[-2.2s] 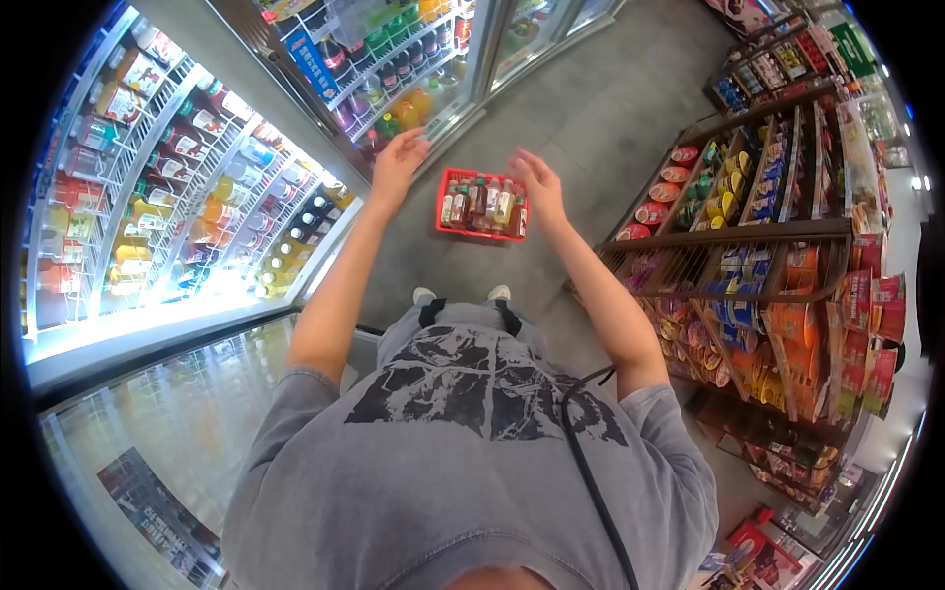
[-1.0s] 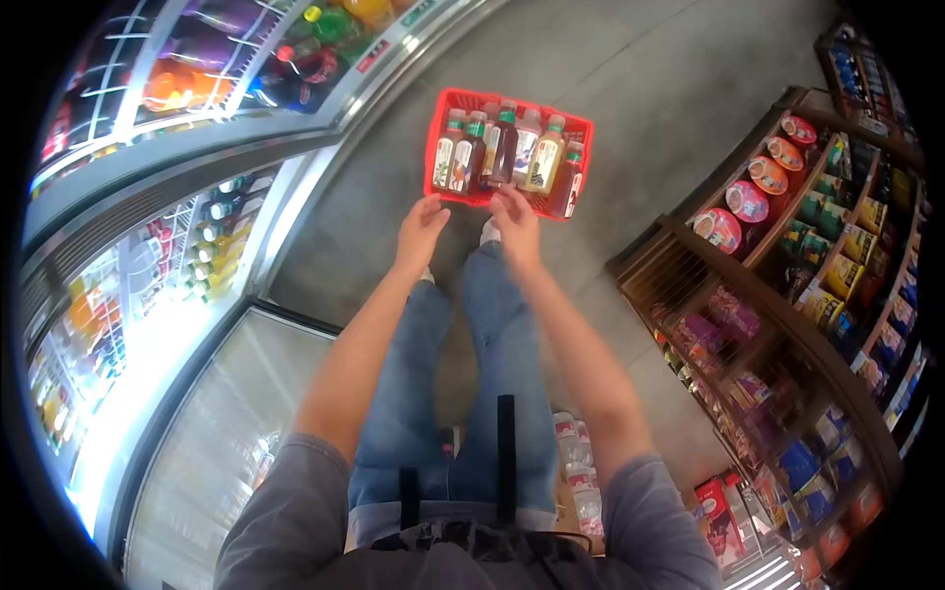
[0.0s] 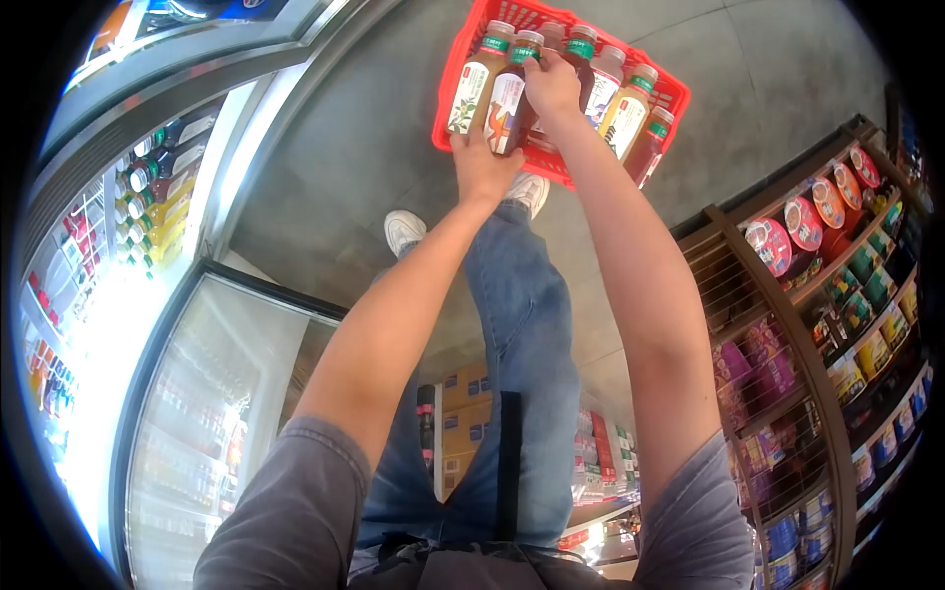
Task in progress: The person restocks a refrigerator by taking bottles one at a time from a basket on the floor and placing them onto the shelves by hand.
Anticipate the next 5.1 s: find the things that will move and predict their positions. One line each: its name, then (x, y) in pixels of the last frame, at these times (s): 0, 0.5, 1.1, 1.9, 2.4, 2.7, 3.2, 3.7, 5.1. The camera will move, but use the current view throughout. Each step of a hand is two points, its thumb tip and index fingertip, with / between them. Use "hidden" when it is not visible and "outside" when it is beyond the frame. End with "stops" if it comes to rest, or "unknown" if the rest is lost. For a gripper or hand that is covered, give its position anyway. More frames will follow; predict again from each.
dark tea bottle with white and orange label: (509, 97) (520, 143) hidden hidden hidden hidden hidden hidden hidden
left hand: (519, 150)/(483, 123) (520, 214)/(477, 176) unknown
right hand: (527, 61)/(539, 57) (524, 139)/(572, 89) unknown

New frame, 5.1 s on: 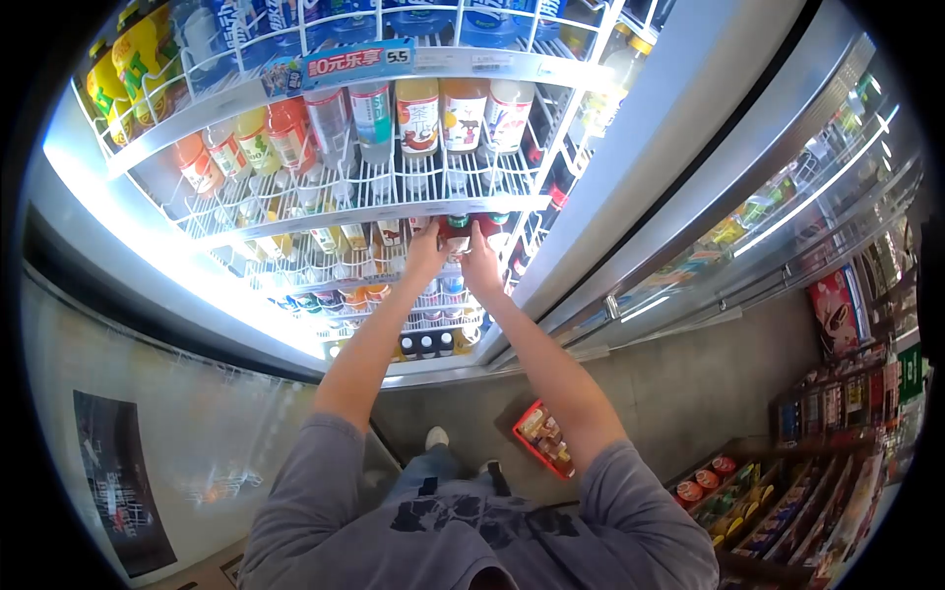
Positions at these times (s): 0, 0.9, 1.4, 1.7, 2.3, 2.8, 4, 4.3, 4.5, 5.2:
dark tea bottle with white and yellow label: (564, 429) (564, 429) (564, 429) (564, 429) (564, 429) (564, 429) (564, 427) (570, 434) (582, 438) (626, 443)
left hand: (455, 245)/(440, 222) (575, 355)/(585, 330) (657, 455)/(666, 441) (637, 455)/(644, 443) (595, 445)/(595, 435) (556, 446)/(556, 440) (556, 431)/(554, 429) (561, 441)/(558, 433) (575, 447)/(570, 434) (618, 468)/(620, 434)
right hand: (465, 254)/(476, 220) (588, 398)/(602, 373) (672, 494)/(688, 481) (666, 499)/(675, 493) (628, 466)/(630, 462) (590, 459)/(594, 457) (562, 432)/(566, 433) (570, 441)/(574, 439) (580, 448)/(587, 443) (625, 464)/(638, 441)

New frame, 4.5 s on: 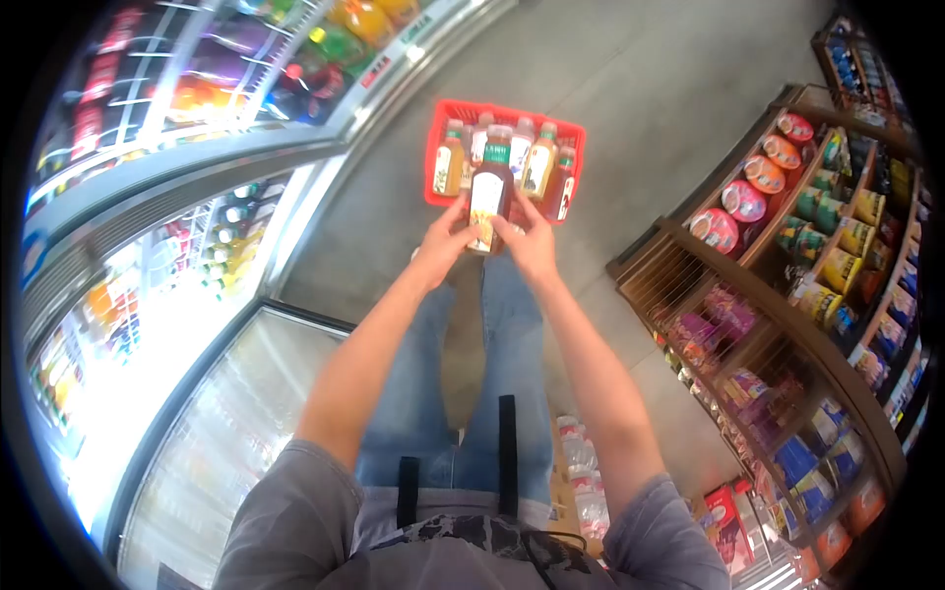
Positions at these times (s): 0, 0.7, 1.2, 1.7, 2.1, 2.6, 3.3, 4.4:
dark tea bottle with white and yellow label: (490, 192) (275, 536) hidden hidden hidden hidden hidden (52, 380)
left hand: (479, 229)/(466, 196) outside/(248, 477) unknown
right hand: (496, 221)/(515, 193) outside/(325, 529) unknown

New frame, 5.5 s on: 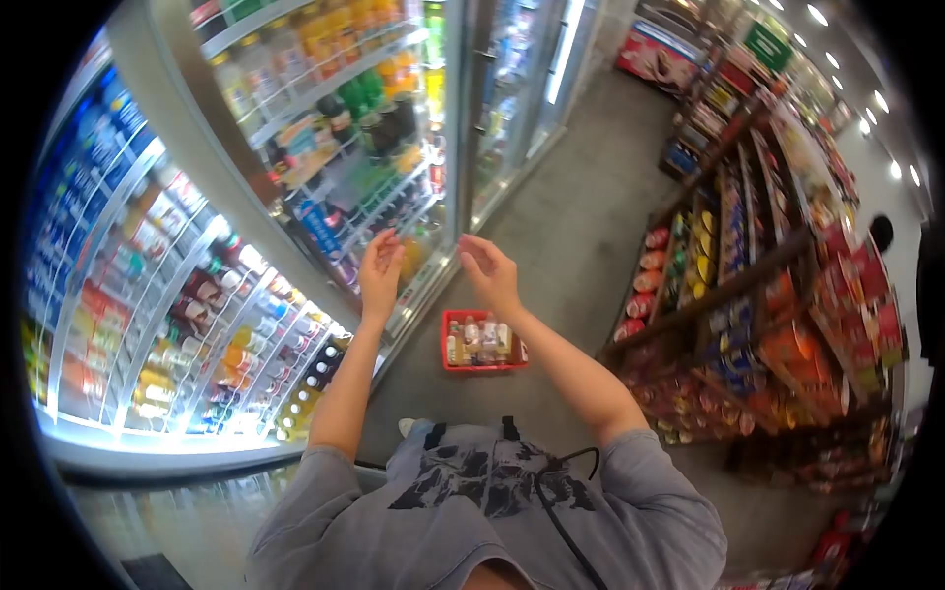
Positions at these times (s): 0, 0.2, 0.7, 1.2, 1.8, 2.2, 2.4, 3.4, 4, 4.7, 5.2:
pale yellow tea bottle with green neck band: (503, 341) (503, 341) (503, 341) (503, 341) (503, 341) (502, 335) (502, 334) (497, 331) (451, 275) (374, 289) (271, 325)
left hand: (400, 250)/(391, 231) (470, 274)/(464, 259) (459, 298)/(455, 289) (487, 340)/(483, 335) (499, 340)/(494, 343) (498, 340)/(494, 339) (501, 338)/(497, 339) (501, 338)/(492, 329) (454, 303)/(438, 280) (382, 311)/(367, 308) (284, 343)/(260, 332)
right hand: (464, 256)/(466, 236) (551, 276)/(552, 262) (562, 331)/(562, 326) (545, 338)/(547, 337) (522, 339)/(525, 338) (504, 333)/(511, 330) (502, 334)/(510, 331) (505, 331)/(509, 325) (459, 295)/(462, 275) (394, 305)/(389, 282) (295, 336)/(276, 300)

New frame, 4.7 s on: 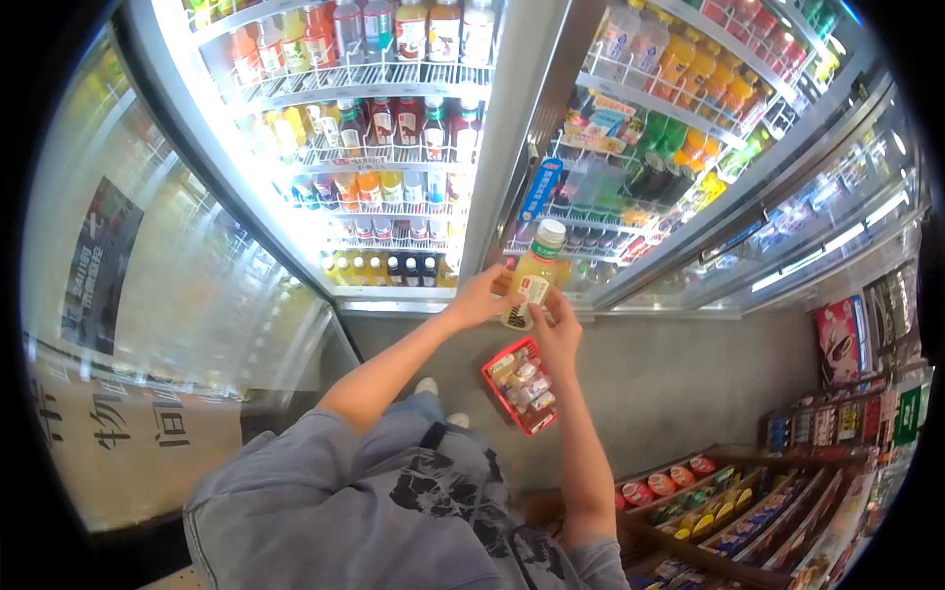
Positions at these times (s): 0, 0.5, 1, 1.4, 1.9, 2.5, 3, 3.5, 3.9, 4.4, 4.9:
pale yellow tea bottle with green neck band: (533, 277) (437, 206) (299, 168) (255, 149) (236, 130) (248, 126) (253, 127) (253, 133) (252, 129) hidden hidden
left hand: (521, 299)/(512, 283) (431, 230)/(421, 198) (303, 187)/(295, 170) (260, 170)/(250, 157) (240, 148)/(234, 143) (249, 145)/(237, 134) (253, 141)/(248, 135) (271, 162)/(256, 156) (289, 165)/(280, 154) (429, 160)/(434, 145) (552, 311)/(556, 305)
right hand: (534, 307)/(549, 286) (446, 235)/(464, 195) (311, 178)/(321, 155) (266, 165)/(273, 142) (248, 144)/(251, 121) (253, 144)/(262, 125) (258, 139)/(263, 122) (265, 154)/(276, 127) (299, 160)/(306, 138) (474, 213)/(480, 189) (616, 389)/(620, 380)

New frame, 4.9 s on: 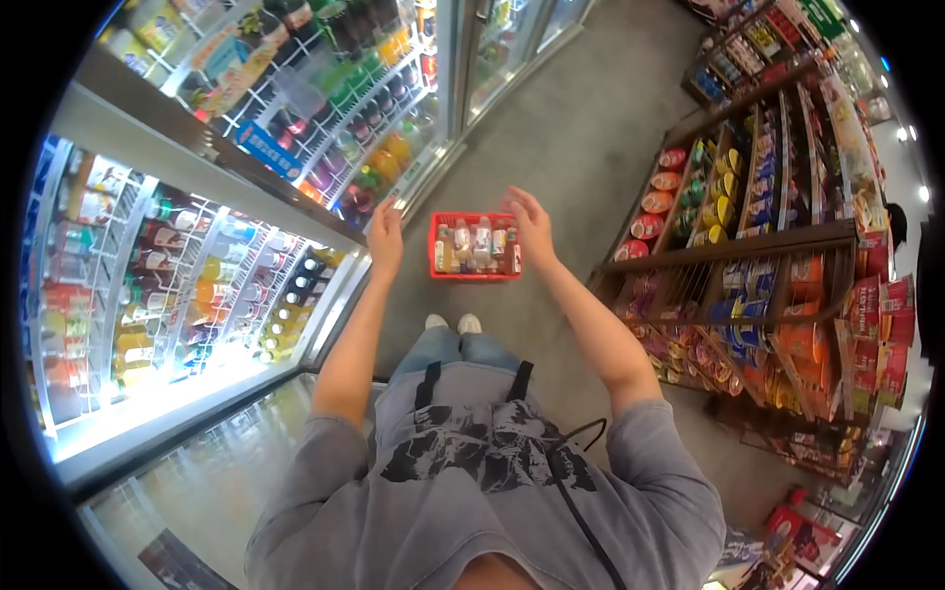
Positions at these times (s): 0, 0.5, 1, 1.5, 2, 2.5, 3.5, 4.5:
amber tea bottle with green leaf label: (443, 249) (443, 249) (443, 249) (442, 246) (441, 247) (449, 251) (345, 234) (149, 338)
left hand: (390, 212)/(390, 201) (453, 266)/(453, 262) (438, 256)/(436, 254) (437, 258)/(435, 256) (436, 258)/(434, 259) (448, 262)/(440, 259) (354, 268)/(330, 243) (158, 357)/(143, 351)
right hand: (513, 204)/(511, 191) (532, 261)/(534, 256) (476, 251)/(479, 249) (443, 258)/(450, 256) (443, 261)/(450, 255) (454, 263)/(455, 256) (363, 260)/(357, 226) (163, 348)/(134, 321)

